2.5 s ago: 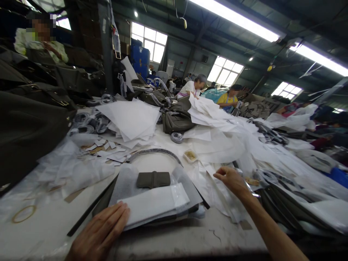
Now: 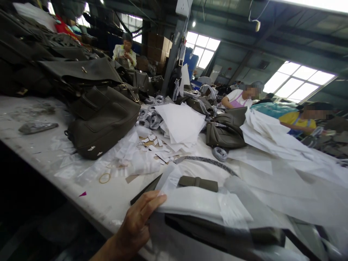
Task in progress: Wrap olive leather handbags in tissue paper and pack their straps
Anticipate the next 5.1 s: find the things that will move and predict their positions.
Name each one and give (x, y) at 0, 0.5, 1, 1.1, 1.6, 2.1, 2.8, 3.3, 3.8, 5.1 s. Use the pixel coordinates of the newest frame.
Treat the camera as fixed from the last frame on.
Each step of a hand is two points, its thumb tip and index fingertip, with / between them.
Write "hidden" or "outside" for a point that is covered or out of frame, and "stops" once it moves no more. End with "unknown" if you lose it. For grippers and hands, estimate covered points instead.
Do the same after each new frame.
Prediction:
olive handbag with white tissue wrapping: (201, 207) (203, 203) (190, 170) (186, 165) (217, 195) (226, 228) (227, 245) (227, 231) (226, 225) (225, 224)
narrow translucent tissue strip: hidden (153, 224) (142, 206) (142, 203) (158, 232) (181, 249) outside (193, 247) outside outside
left hand: (154, 209)/(165, 200) (156, 210)/(160, 196) (149, 193)/(144, 179) (149, 192)/(143, 178) (160, 211)/(163, 192) (172, 222)/(188, 213) (186, 248)/(198, 236) (185, 231)/(200, 220) (187, 240)/(203, 221) (195, 227)/(205, 220)

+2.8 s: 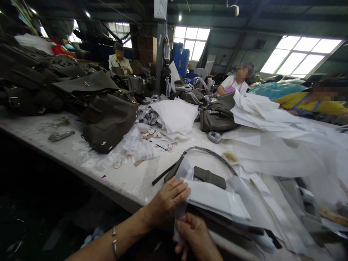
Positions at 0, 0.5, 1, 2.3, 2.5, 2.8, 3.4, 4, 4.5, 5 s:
olive handbag with white tissue wrapping: (211, 194) (210, 185) (211, 182) (210, 182) (211, 182) (211, 183) (211, 182) (211, 182) (209, 183) (208, 181)
narrow translucent tissue strip: (181, 216) (186, 198) (182, 208) (180, 214) (179, 213) (181, 212) (185, 210) (193, 188) (188, 187) (187, 180)
left hand: (182, 200)/(190, 192) (181, 190)/(190, 181) (183, 196)/(193, 181) (188, 188)/(196, 182) (188, 187)/(196, 182) (188, 187)/(197, 180) (189, 186)/(196, 180) (187, 190)/(195, 179) (188, 186)/(193, 183) (191, 184)/(189, 184)
right hand: (174, 222)/(177, 229) (200, 195)/(196, 185) (192, 191)/(191, 183) (185, 226)/(180, 212) (183, 223)/(180, 216) (185, 221)/(180, 223) (187, 232)/(183, 234) (200, 184)/(199, 187) (196, 190)/(191, 188) (192, 173)/(193, 178)

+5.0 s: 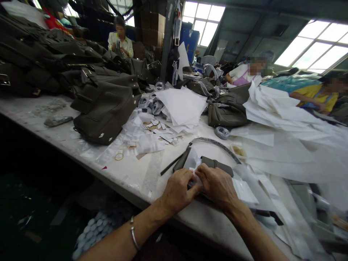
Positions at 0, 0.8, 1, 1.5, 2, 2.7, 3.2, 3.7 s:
narrow translucent tissue strip: (194, 179) (196, 174) (195, 174) (197, 176) (201, 177) (204, 176) stops
left hand: (198, 183)/(195, 183) (198, 183)/(201, 182) (199, 194)/(205, 183) (199, 196)/(204, 186) (195, 196)/(206, 187) (193, 190)/(205, 185) (197, 189)/(207, 186) (190, 193)/(203, 184)
right hand: (199, 171)/(200, 176) (198, 171)/(197, 165) (199, 173)/(197, 167) (201, 174)/(198, 174) (212, 177)/(200, 171) outside/(342, 235) outside outside

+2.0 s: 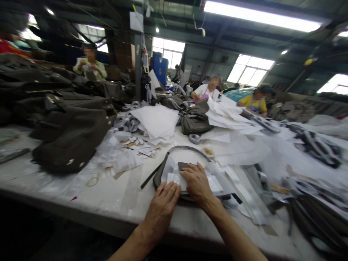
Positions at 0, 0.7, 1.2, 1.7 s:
right hand: (186, 177)/(177, 175) (280, 191)/(277, 196) (294, 201)/(292, 203) (281, 207)/(285, 216)

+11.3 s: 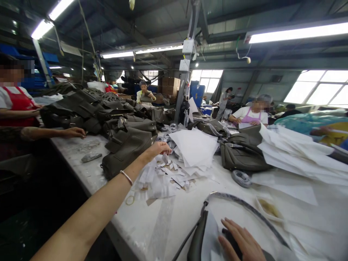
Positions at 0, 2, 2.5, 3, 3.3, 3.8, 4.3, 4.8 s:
olive handbag with white tissue wrapping: (237, 254) outside stops
small brown and white hang tag with string: (166, 156) (219, 211) (239, 225) (225, 228) (225, 241) (223, 238) (218, 233) (237, 231)
right hand: (223, 240)/(222, 222) (235, 219)/(226, 207) (246, 217)/(244, 213) (249, 216)/(247, 213) (242, 211)/(245, 211) (239, 212)/(243, 210) (231, 225)/(229, 228) (239, 199)/(240, 201)

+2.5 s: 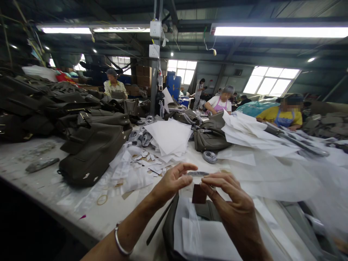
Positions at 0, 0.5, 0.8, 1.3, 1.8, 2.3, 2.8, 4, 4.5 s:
small brown and white hang tag with string: (199, 194) (189, 199) (188, 210) (187, 208) (185, 205) (200, 199) (201, 195) (184, 183) (173, 181)
left hand: (193, 178)/(195, 169) (201, 207)/(204, 197) (198, 189)/(196, 192) (195, 186)/(194, 191) (194, 189)/(191, 192) (176, 182)/(177, 181) (181, 185)/(184, 185) (178, 176)/(176, 180) (174, 170)/(174, 177)
right hand: (204, 186)/(202, 184) (206, 184)/(205, 183) (201, 182)/(204, 182) (199, 183)/(204, 181) (194, 195)/(193, 198) (203, 173)/(204, 176) (184, 189)/(183, 190) (182, 177)/(182, 179) (172, 181)/(176, 182)

